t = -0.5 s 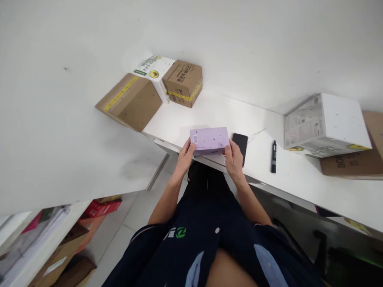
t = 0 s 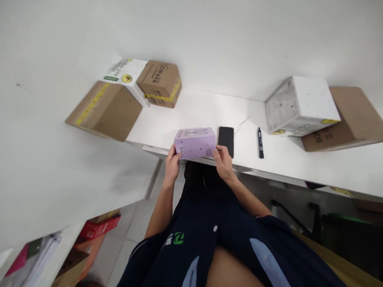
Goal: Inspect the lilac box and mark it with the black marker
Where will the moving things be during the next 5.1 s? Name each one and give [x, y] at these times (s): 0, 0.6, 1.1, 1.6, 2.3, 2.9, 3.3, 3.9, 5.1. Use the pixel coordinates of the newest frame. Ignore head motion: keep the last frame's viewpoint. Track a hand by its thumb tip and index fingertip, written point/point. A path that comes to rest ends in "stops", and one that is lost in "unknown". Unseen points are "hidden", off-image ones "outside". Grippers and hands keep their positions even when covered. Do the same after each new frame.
lilac box: [195, 143] [195, 146] [193, 139] [197, 141] [195, 143] [195, 139] [200, 137] [199, 140] [199, 150]
left hand: [180, 152]/[179, 140] [176, 152]/[177, 149] [179, 152]/[173, 143] [182, 153]/[181, 149] [178, 154]/[174, 143] [198, 156]/[192, 145] [210, 151]/[201, 145] [193, 146]/[186, 139] [194, 159]/[185, 150]
right hand: [214, 151]/[213, 147] [210, 157]/[210, 153] [210, 153]/[212, 142] [213, 152]/[213, 144] [210, 156]/[213, 145] [203, 160]/[203, 160] [213, 154]/[213, 157] [207, 133]/[207, 133] [211, 154]/[210, 144]

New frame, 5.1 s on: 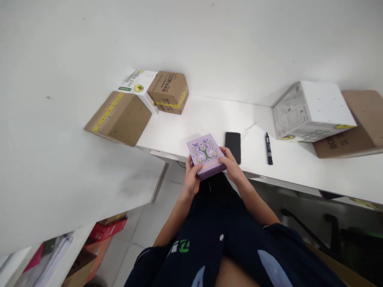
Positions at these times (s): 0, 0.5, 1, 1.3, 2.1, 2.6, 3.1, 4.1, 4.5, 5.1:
lilac box: [206, 155] [204, 154] [205, 153] [206, 153] [207, 149] [204, 149] [205, 149] [206, 145] [207, 143] [206, 142]
black marker: [269, 149] [269, 149] [269, 149] [269, 149] [269, 149] [269, 149] [269, 149] [269, 143] [263, 147] [223, 139]
left hand: [202, 164]/[192, 154] [201, 161]/[192, 152] [201, 161]/[188, 150] [201, 160]/[189, 148] [204, 170]/[181, 144] [205, 166]/[197, 152] [203, 162]/[200, 155] [201, 158]/[204, 155] [203, 155]/[204, 151] [202, 155]/[204, 150]
right hand: [218, 159]/[217, 150] [215, 160]/[217, 150] [212, 156]/[217, 145] [213, 157]/[219, 145] [214, 166]/[222, 135] [212, 162]/[216, 137] [215, 158]/[211, 148] [267, 149]/[265, 142] [254, 147]/[262, 143] [211, 141]/[216, 136]

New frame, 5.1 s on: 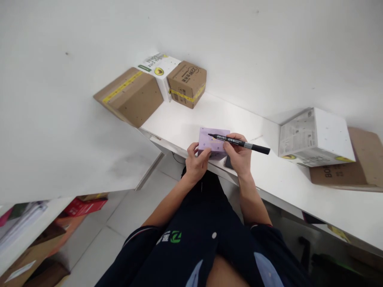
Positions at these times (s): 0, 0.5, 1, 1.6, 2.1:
black marker: [239, 143] [239, 146] [238, 147] [240, 147] [263, 164]
right hand: [224, 142]/[228, 138] [223, 146]/[222, 146] [221, 146]/[220, 147] [224, 145]/[223, 146] [264, 163]/[261, 154]

